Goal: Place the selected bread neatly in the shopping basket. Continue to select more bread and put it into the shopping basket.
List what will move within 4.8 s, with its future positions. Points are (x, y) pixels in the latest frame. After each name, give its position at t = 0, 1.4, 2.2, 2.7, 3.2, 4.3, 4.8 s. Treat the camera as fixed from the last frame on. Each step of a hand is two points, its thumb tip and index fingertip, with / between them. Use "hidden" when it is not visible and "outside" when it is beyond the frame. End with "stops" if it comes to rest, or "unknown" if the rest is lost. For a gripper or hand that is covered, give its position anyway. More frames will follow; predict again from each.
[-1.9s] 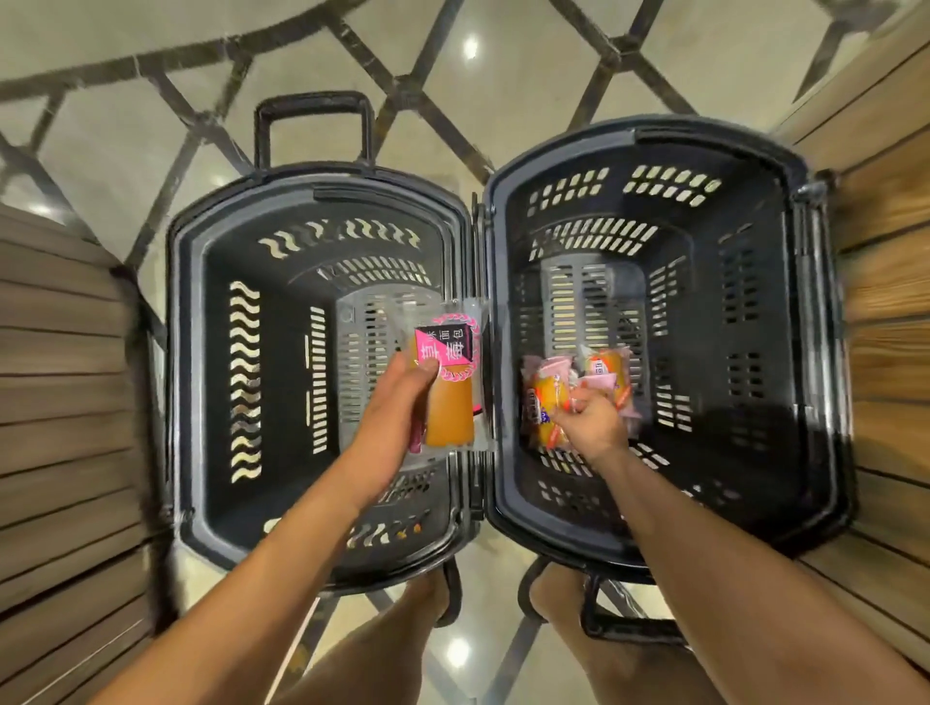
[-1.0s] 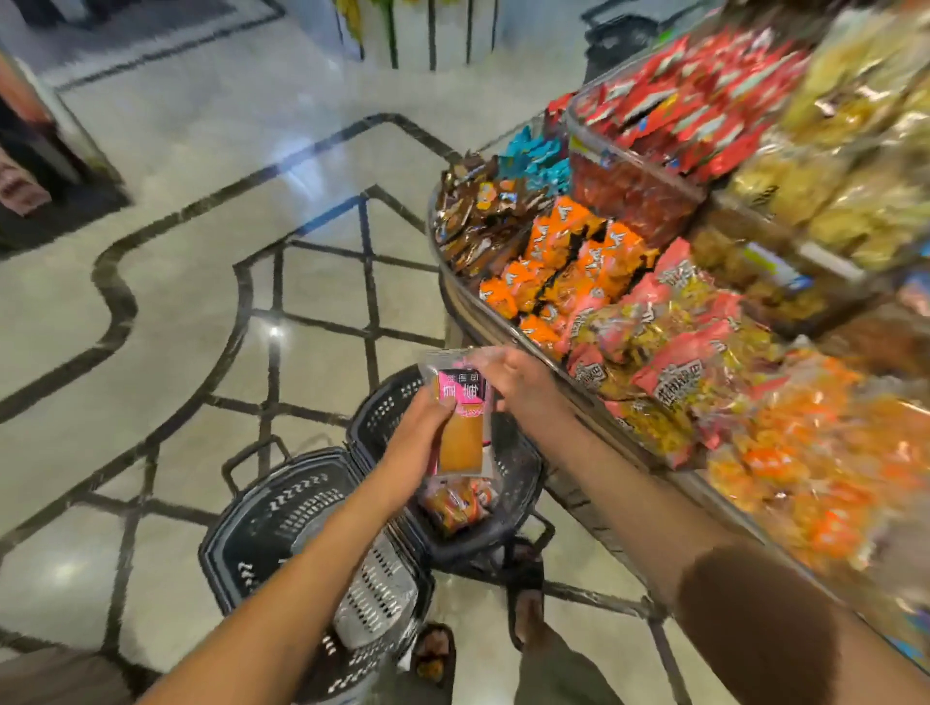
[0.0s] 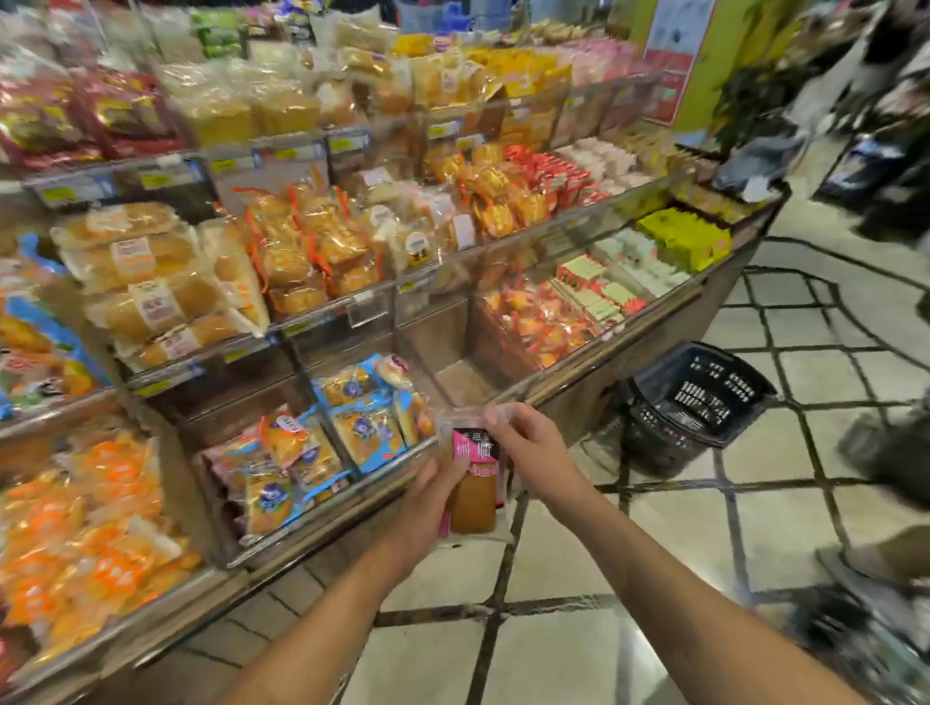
cake packet with pink and black label: (474, 478) (787, 278) (685, 379) (661, 395) (688, 361) hidden hidden
left hand: (475, 452)/(475, 440) (774, 299)/(768, 300) (665, 382)/(658, 372) (655, 394)/(651, 382) (686, 367)/(681, 357) (713, 141)/(701, 121) (570, 176)/(540, 155)
right hand: (485, 417)/(480, 429) (778, 295)/(780, 295) (679, 382)/(684, 402) (656, 408)/(659, 415) (694, 383)/(698, 388) (745, 137)/(749, 116) (601, 151)/(589, 127)

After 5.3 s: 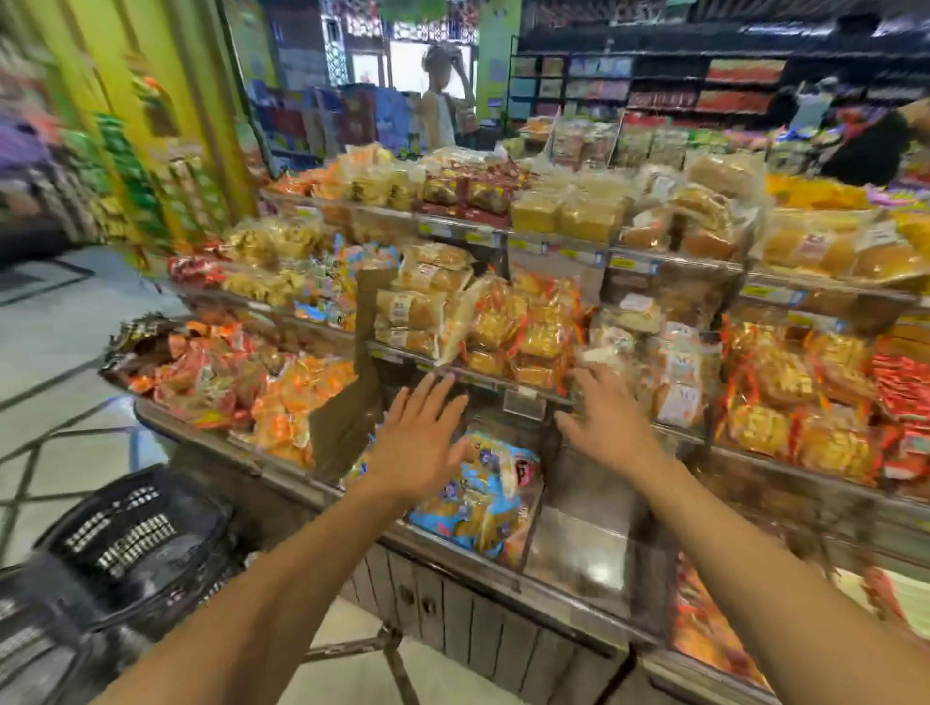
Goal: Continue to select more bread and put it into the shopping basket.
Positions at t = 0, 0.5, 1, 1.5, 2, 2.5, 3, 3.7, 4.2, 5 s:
cake packet with pink and black label: (520, 472) (520, 472) (520, 472) (481, 433) (443, 472) (431, 474) (428, 453) hidden hidden outside
blue blueberry bread packet: hidden hidden (486, 493) (486, 493) (486, 493) (489, 502) (481, 449) (427, 437) (292, 452) (15, 510)
left hand: (469, 434)/(462, 395) (450, 479)/(448, 453) (464, 472)/(464, 454) (442, 426)/(469, 439) (451, 460)/(444, 456) (440, 459)/(430, 459) (435, 441)/(426, 438) (432, 453)/(428, 451) (302, 463)/(292, 466) outside
right hand: (559, 415)/(569, 375) (522, 473)/(522, 446) (520, 485)/(511, 450) (474, 446)/(488, 424) (490, 464)/(479, 464) (498, 496)/(492, 489) (477, 429)/(495, 437) (422, 395)/(428, 395) (294, 456)/(296, 458) (32, 511)/(42, 515)

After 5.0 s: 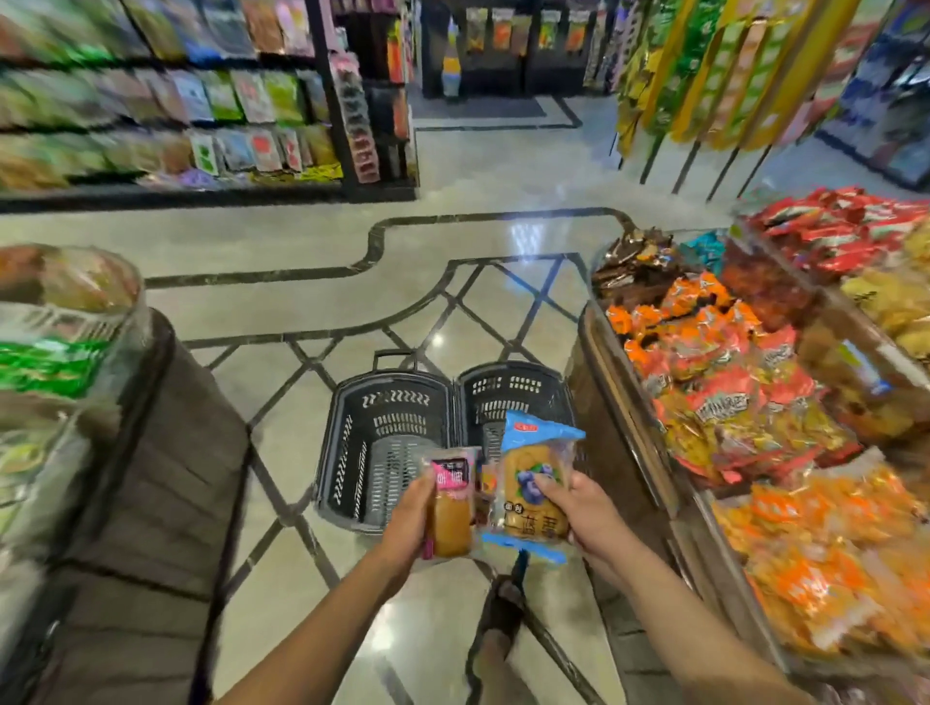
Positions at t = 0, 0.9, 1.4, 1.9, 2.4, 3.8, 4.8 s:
cake packet with pink and black label: (452, 503) (334, 457) (322, 477) (328, 471) (362, 393) outside hidden
blue blueberry bread packet: (532, 487) (396, 450) (377, 494) (376, 494) (368, 421) hidden hidden
left hand: (436, 467)/(461, 488) (323, 441)/(339, 450) (312, 458)/(326, 473) (315, 455)/(329, 462) (349, 367)/(366, 388) outside unknown
right hand: (533, 481)/(532, 479) (393, 447)/(397, 455) (378, 494)/(386, 493) (384, 498)/(386, 498) (391, 371)/(388, 369) outside unknown

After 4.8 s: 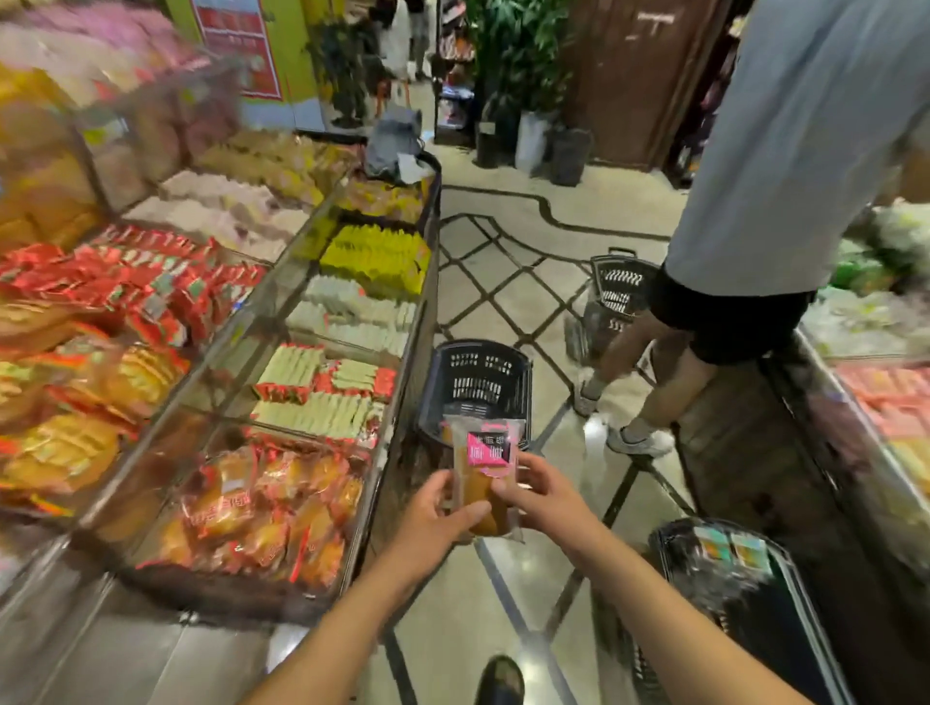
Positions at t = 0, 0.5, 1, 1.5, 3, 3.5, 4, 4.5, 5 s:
cake packet with pink and black label: (487, 475) (516, 354) (507, 331) (487, 381) hidden hidden hidden hidden hidden
left hand: (485, 509)/(478, 482) (515, 378)/(502, 365) (471, 350)/(459, 334) (459, 398)/(445, 386) (482, 289)/(468, 273) (421, 170)/(401, 139) (284, 236)/(226, 197) outside outside
right hand: (489, 483)/(495, 458) (519, 358)/(522, 349) (505, 328)/(516, 333) (484, 383)/(493, 389) (496, 284)/(499, 284) (449, 156)/(445, 132) (323, 166)/(300, 138) (78, 507)/outside outside

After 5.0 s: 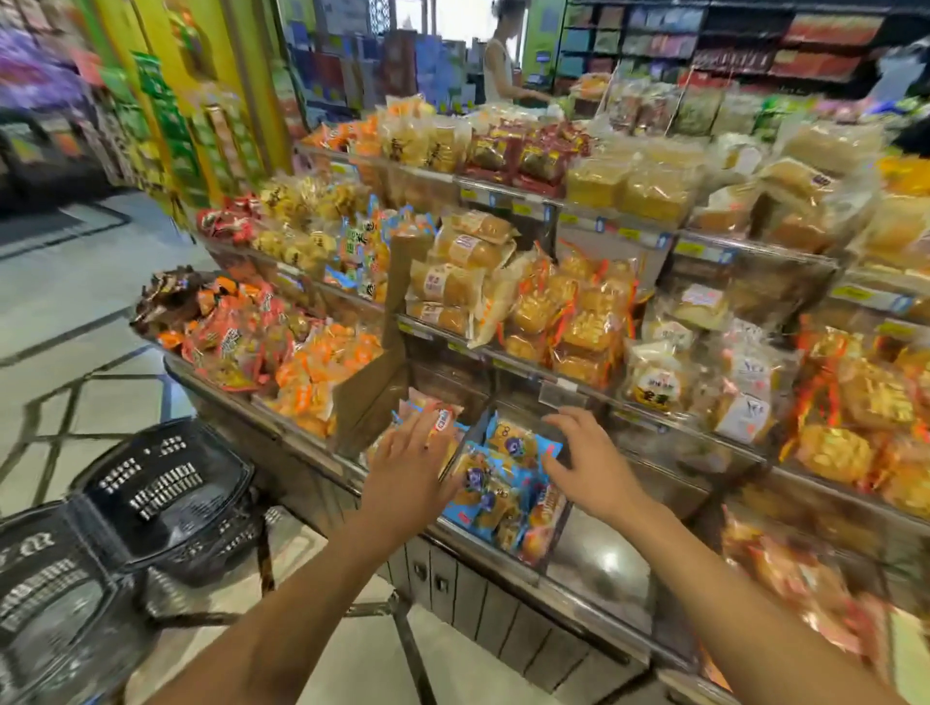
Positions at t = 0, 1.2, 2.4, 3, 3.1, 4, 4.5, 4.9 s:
blue blueberry bread packet: hidden (480, 476) (425, 452) (377, 447) (347, 446) outside outside outside
blue blueberry bread packet: hidden hidden (483, 533) (473, 459) (448, 449) (90, 506) (42, 536) (71, 604)
left hand: (464, 481)/(449, 431) (476, 481)/(471, 444) (424, 457)/(424, 459) (374, 443)/(384, 453) (348, 440)/(356, 459) outside outside outside
right hand: (542, 456)/(545, 420) (485, 466)/(486, 455) (479, 512)/(490, 493) (466, 418)/(468, 407) (439, 398)/(447, 405) outside outside outside

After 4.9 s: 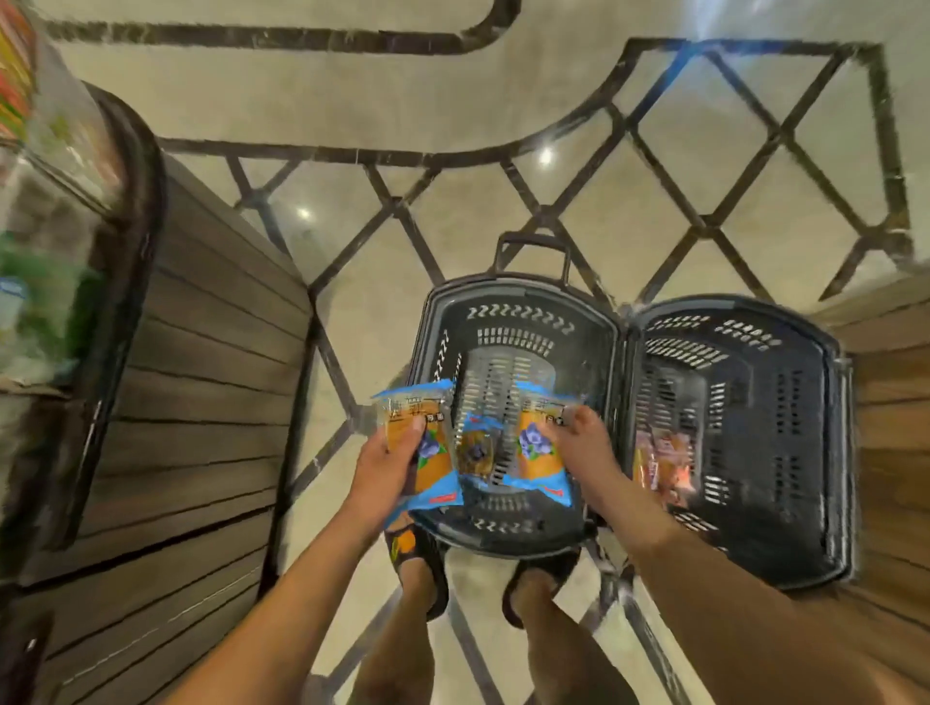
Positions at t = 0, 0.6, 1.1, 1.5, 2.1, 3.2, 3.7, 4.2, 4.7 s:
blue blueberry bread packet: (423, 446) (423, 433) (440, 435) (482, 433) (481, 451) (515, 657) hidden hidden hidden
blue blueberry bread packet: (541, 443) (530, 461) (521, 453) (521, 455) (521, 455) (521, 455) hidden hidden hidden
left hand: (418, 424)/(430, 439) (427, 413)/(428, 414) (445, 409)/(447, 415) (484, 432)/(480, 425) (486, 459)/(475, 446) outside unknown
right hand: (533, 425)/(557, 431) (507, 436)/(522, 437) (511, 424)/(517, 409) (587, 404)/(595, 371) (589, 404)/(596, 375) unknown

